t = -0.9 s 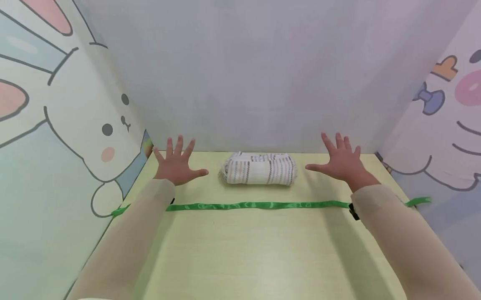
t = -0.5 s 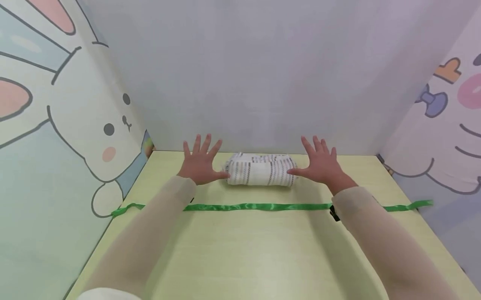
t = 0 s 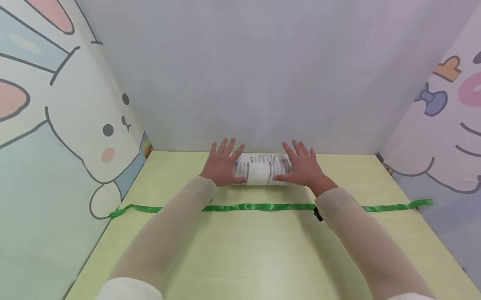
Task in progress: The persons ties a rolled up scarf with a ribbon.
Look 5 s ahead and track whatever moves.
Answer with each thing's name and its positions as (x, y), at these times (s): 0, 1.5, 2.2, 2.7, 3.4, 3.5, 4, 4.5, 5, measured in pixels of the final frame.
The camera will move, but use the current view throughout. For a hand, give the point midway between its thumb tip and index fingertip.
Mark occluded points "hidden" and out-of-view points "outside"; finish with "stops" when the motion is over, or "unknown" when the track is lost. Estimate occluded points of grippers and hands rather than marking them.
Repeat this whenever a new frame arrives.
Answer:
rolled white striped scarf: (261, 169) (261, 173) (260, 172) (258, 168) (259, 172) (258, 172) (259, 175) (262, 198) (256, 211)
left hand: (246, 162) (245, 174) (242, 170) (241, 166) (235, 167) (234, 167) (228, 169) (228, 184) (235, 192)
right hand: (280, 160) (276, 174) (276, 173) (277, 171) (281, 179) (280, 181) (284, 192) (296, 209) (277, 240)

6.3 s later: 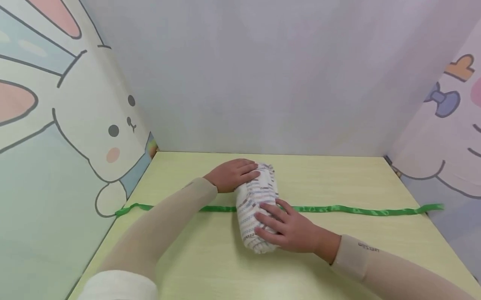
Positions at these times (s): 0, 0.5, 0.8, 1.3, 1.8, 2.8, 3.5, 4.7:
green satin ribbon: (300, 209) (300, 209) (300, 209) (300, 209) (300, 209) (300, 209) (285, 210) (286, 199)
left hand: (254, 180) (256, 182) (257, 183) (257, 183) (254, 178) (234, 193) (225, 210) (221, 198)
right hand: (262, 238) (264, 238) (264, 240) (266, 243) (268, 233) (289, 202) (295, 217) (298, 199)

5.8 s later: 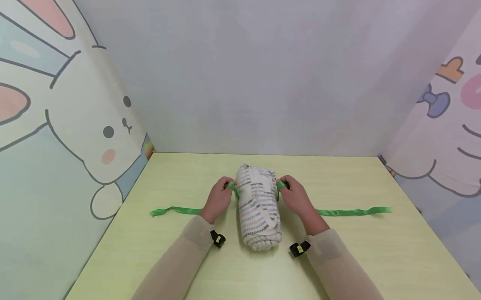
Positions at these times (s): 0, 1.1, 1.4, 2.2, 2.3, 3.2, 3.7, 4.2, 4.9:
green satin ribbon: (280, 188) (277, 187) (277, 186) (276, 184) (278, 183) (280, 187) (283, 176) (279, 171) (270, 170)
left hand: (233, 185) (238, 203) (240, 201) (246, 187) (242, 186) (235, 179) (239, 173) (251, 171) (264, 172)
right hand: (280, 185) (283, 198) (282, 199) (270, 189) (273, 186) (284, 175) (277, 176) (271, 178) (267, 174)

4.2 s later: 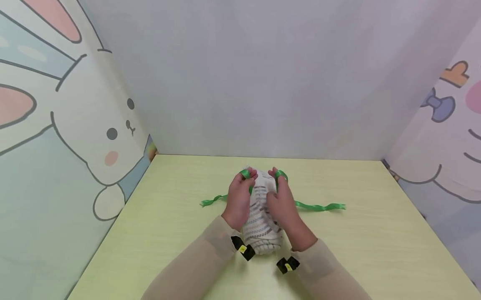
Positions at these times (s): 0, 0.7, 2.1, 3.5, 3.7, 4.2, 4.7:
green satin ribbon: (280, 175) (271, 174) (261, 178) (260, 192) stops
left hand: (253, 174) (266, 176) (260, 180) (211, 170) (203, 171) (181, 177) (165, 184)
right hand: (273, 181) (269, 177) (265, 190) (301, 173) (307, 176) (327, 176) (331, 184)

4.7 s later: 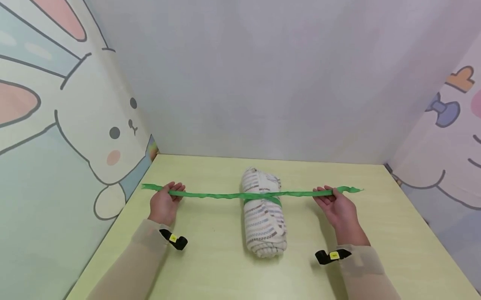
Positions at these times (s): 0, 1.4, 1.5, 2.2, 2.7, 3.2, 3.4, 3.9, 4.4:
left hand: (167, 184) (218, 179) (232, 187) (249, 200) (246, 199) (239, 204) (236, 206) (229, 203) (211, 189)
right hand: (333, 187) (285, 186) (278, 191) (278, 196) (283, 191) (286, 203) (290, 205) (295, 204) (308, 194)

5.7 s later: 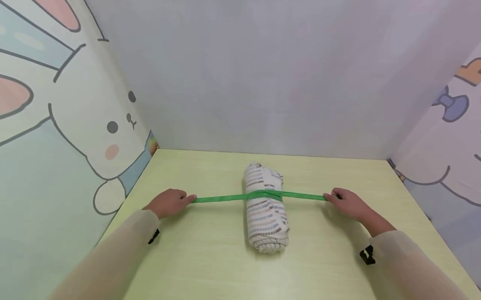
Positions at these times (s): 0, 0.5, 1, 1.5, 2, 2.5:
left hand: (187, 205) (186, 205) (190, 196) (209, 195) (224, 206) (239, 210)
right hand: (332, 200) (329, 203) (322, 199) (303, 204) (287, 210) (287, 203)

